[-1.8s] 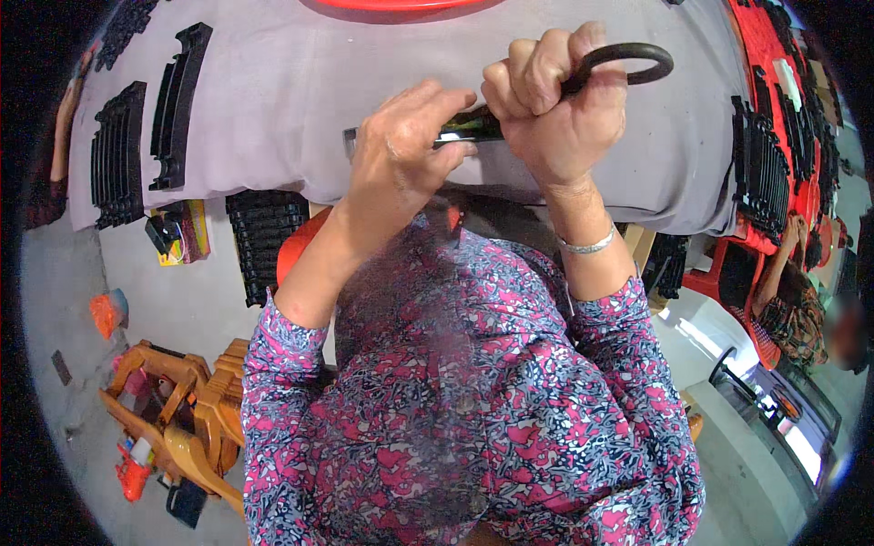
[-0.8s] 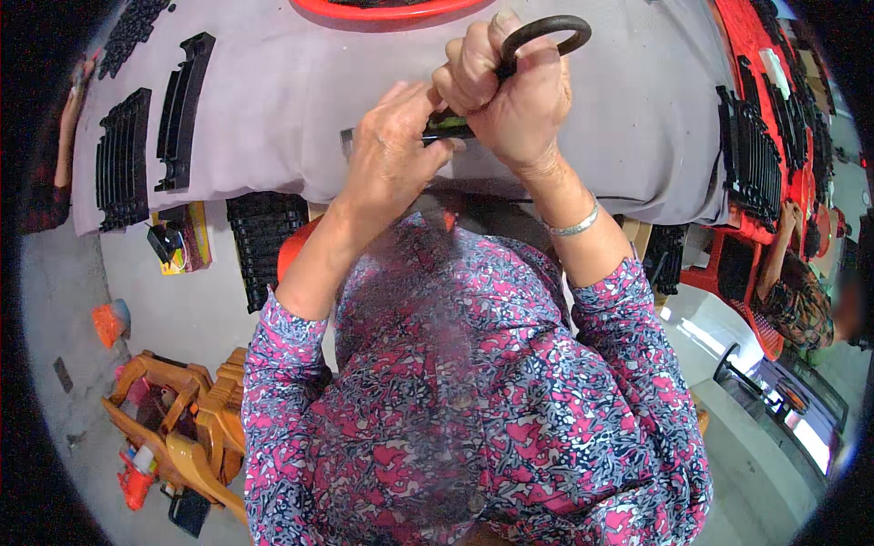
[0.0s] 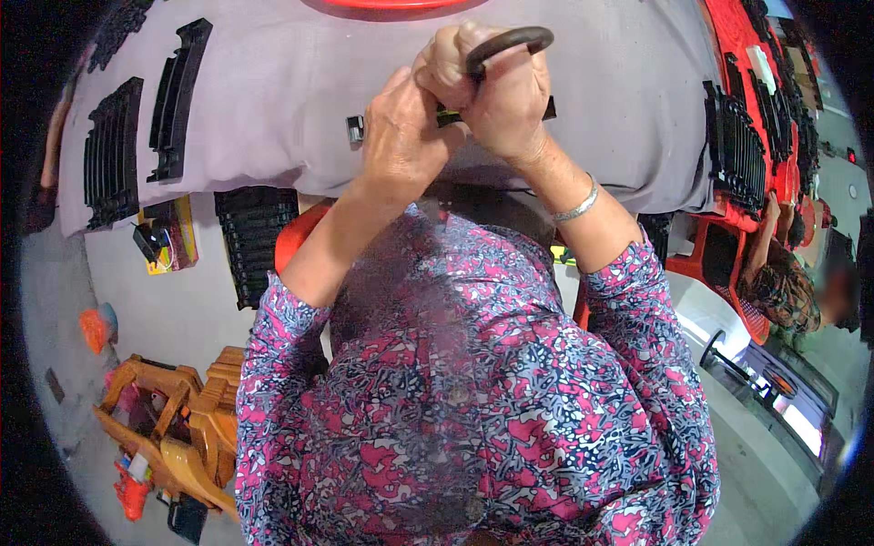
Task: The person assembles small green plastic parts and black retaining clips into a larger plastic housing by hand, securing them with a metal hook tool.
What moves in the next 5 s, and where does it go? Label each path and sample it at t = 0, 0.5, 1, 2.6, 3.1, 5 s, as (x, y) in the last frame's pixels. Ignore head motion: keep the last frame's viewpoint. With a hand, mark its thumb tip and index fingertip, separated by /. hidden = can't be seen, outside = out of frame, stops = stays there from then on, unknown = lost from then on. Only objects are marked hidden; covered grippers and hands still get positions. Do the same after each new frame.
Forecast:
metal hook tool with ring handle: (478, 66) (546, 8) (474, 56) (563, 47) (527, 35) (488, 48)
black plastic housing with green insert: (449, 119) (450, 114) (448, 116) (436, 115) (431, 116) (440, 109)
left hand: (457, 126)/(450, 95) (442, 138)/(444, 92) (449, 133)/(453, 85) (424, 131)/(424, 80) (431, 134)/(427, 99) (437, 121)/(431, 90)
right hand: (464, 34)/(453, 87) outside/(535, 35) (472, 105)/(457, 91) outside/(533, 18) outside/(519, 49) (443, 49)/(473, 76)

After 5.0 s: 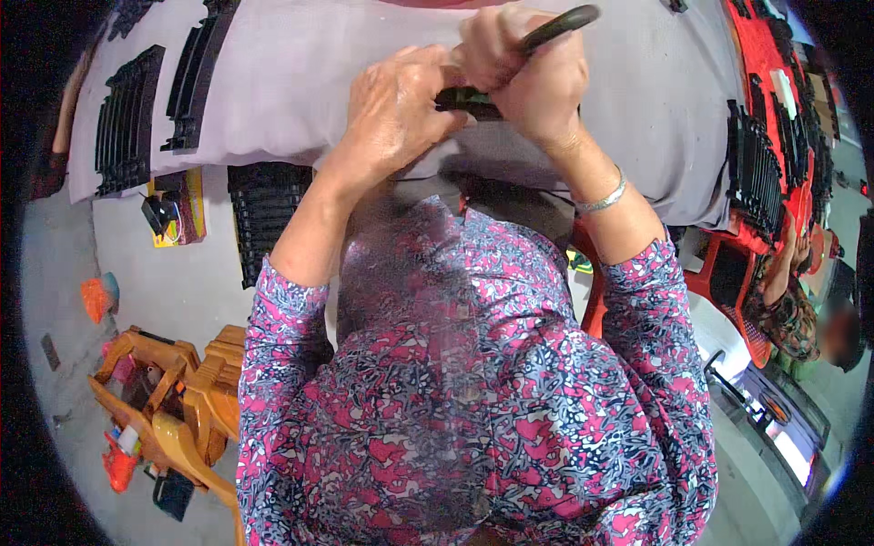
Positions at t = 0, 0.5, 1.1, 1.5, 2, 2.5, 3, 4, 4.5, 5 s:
metal hook tool with ring handle: (527, 45) (595, 60) (586, 57) (562, 62) (562, 56) (554, 57) (564, 50) (519, 77) (518, 75) (620, 68)
black plastic housing with green insert: (467, 102) (469, 98) (467, 101) (463, 104) (465, 102) (466, 100) (467, 100) (487, 112) stops
left hand: (463, 114)/(459, 82) (465, 116)/(462, 80) (461, 119)/(459, 82) (461, 118)/(458, 88) (461, 115)/(457, 85) (467, 116)/(463, 81) (464, 117)/(457, 82) (468, 127)/(470, 87) (472, 126)/(477, 86) (477, 128)/(477, 85)
right hand: (483, 40)/(508, 71) (605, 26)/(583, 68) (608, 29)/(573, 71) (614, 55)/(571, 90) (566, 16)/(549, 70) (582, 48)/(552, 80) (585, 14)/(556, 68) (510, 113)/(520, 102) (511, 113)/(517, 104) (687, 0)/(646, 61)

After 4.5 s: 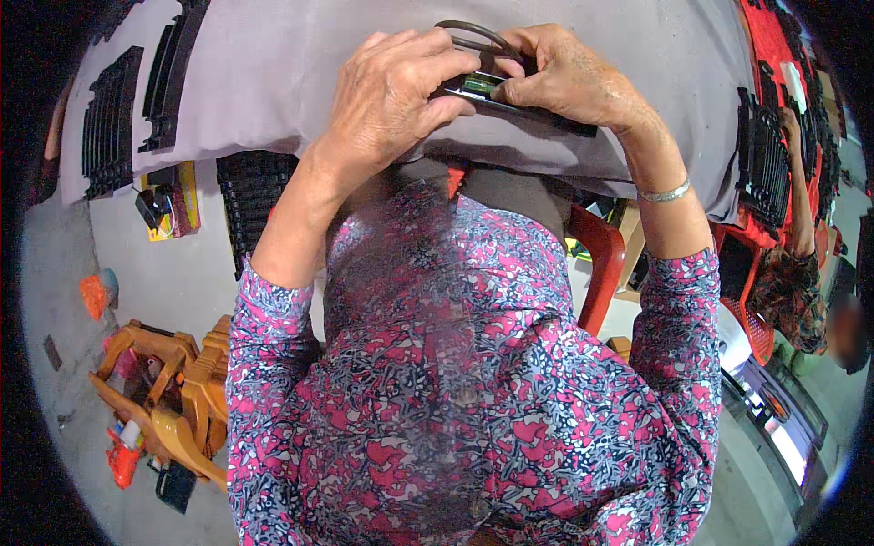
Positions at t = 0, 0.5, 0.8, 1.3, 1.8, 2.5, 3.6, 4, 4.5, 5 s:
metal hook tool with ring handle: (512, 52) (626, 40) (598, 26) (599, 33) (582, 18) (686, 58) (597, 108) (563, 116) (583, 109) (608, 56)
black plastic housing with green insert: (478, 87) (482, 92) (481, 91) (479, 88) (477, 86) (483, 87) (524, 35) (510, 27) (514, 61) (542, 154)
left hand: (462, 107)/(466, 64) (468, 110)/(467, 63) (465, 107)/(467, 69) (469, 107)/(466, 65) (456, 99)/(465, 58) (462, 105)/(459, 65) (534, 98)/outside (540, 99)/(521, 27) (524, 108)/(524, 55) (539, 195)/(554, 149)
right hand: (505, 93)/(512, 83) outside/(656, 34) outside/(593, 38) (655, 8)/(586, 37) outside/(552, 32) (760, 40)/(717, 76) (560, 114)/(552, 115) (530, 115)/(509, 96) (574, 98)/(532, 98) (578, 70)/(552, 73)

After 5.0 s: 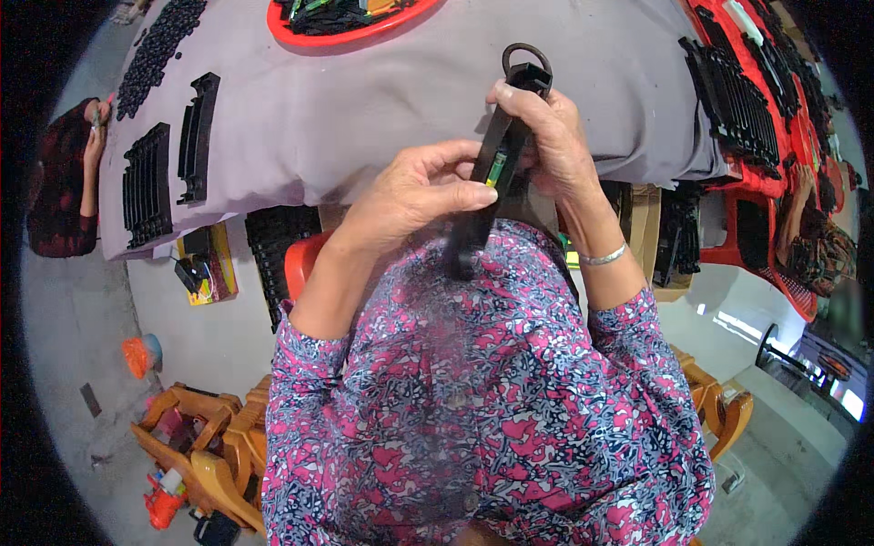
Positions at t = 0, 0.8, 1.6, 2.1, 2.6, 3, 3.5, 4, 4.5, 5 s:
metal hook tool with ring handle: (527, 61) (548, 79) (536, 100) (535, 103) (523, 104) (516, 113) (514, 127) (510, 95) (587, 99) (563, 31)
black plastic housing with green insert: (496, 167) (494, 156) (481, 165) (478, 165) (473, 180) (469, 176) (468, 180) (458, 150) (433, 102) (449, 117)
left hand: (494, 200)/(509, 160) (482, 199)/(485, 144) (477, 173)/(472, 140) (476, 180)/(470, 147) (463, 212)/(462, 166) (456, 197)/(451, 163) (458, 200)/(453, 161) (456, 176)/(438, 125) (414, 126)/(419, 86) (458, 140)/(448, 97)
right hand: (501, 84)/(491, 95) (504, 81)/(509, 95) (479, 110)/(490, 120) (476, 117)/(491, 126) (476, 118)/(488, 136) (459, 147)/(474, 149) (458, 166)/(480, 153) (452, 117)/(464, 124) (591, 47)/(569, 72) outside/(550, 49)

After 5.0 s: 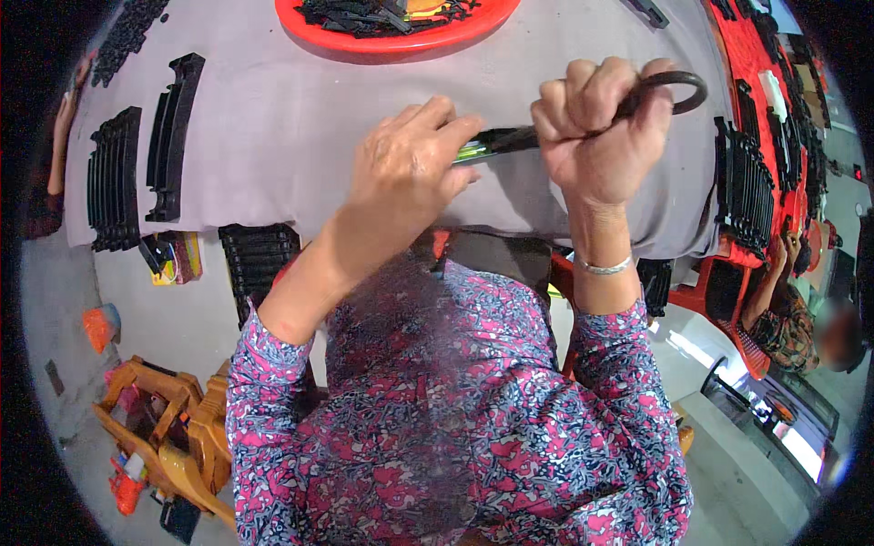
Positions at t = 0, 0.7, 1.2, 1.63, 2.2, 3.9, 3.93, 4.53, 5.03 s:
metal hook tool with ring handle: (625, 106) (615, 135) (610, 122) (619, 118) (615, 118) (598, 116) (598, 116) (593, 109) (583, 96)
black plastic housing with green insert: (471, 149) (476, 170) (473, 170) (478, 173) (476, 180) (476, 180) (476, 180) (471, 179) (468, 177)
left hand: (475, 175)/(474, 127) (490, 192)/(479, 150) (479, 189)/(475, 152) (481, 193)/(481, 151) (473, 199)/(479, 158) (472, 196)/(484, 164) (473, 196)/(482, 165) (466, 197)/(484, 166) (467, 193)/(481, 162)
right hand: (679, 76)/(607, 121) (652, 94)/(600, 132) (631, 74)/(602, 133) (639, 62)/(605, 139) (632, 65)/(603, 145) (609, 64)/(588, 143) (609, 62)/(589, 141) (605, 52)/(589, 130) (597, 35)/(577, 122)

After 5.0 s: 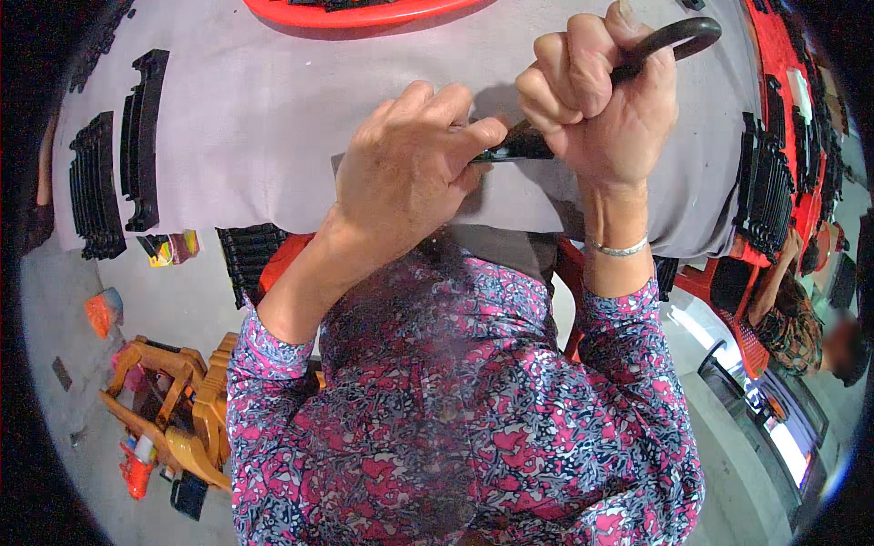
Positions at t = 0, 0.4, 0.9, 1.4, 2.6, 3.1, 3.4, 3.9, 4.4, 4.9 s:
metal hook tool with ring handle: (615, 74) (612, 82) (591, 93) (705, 196) (592, 146) (598, 113) (606, 87) (582, 75) (593, 81) (599, 97)
black plastic housing with green insert: (475, 152) (472, 150) (462, 144) (463, 129) (460, 150) (468, 156) (469, 153) (476, 151) (469, 126) (468, 133)
left hand: (473, 167)/(491, 136) (470, 168)/(489, 133) (462, 155)/(489, 116) (462, 197)/(470, 126) (427, 167)/(443, 126) (442, 186)/(452, 145) (456, 175)/(478, 155) (451, 175)/(459, 156) (446, 148)/(450, 134) (444, 175)/(455, 145)
right hand: (635, 8)/(606, 102) (630, 20)/(603, 102) (623, 19)/(585, 99) (807, 190)/(780, 216) (553, 142)/(561, 128) (581, 105)/(569, 103) (589, 82)/(591, 95) (579, 68)/(580, 64) (598, 74)/(606, 64) (489, 145)/(497, 136)

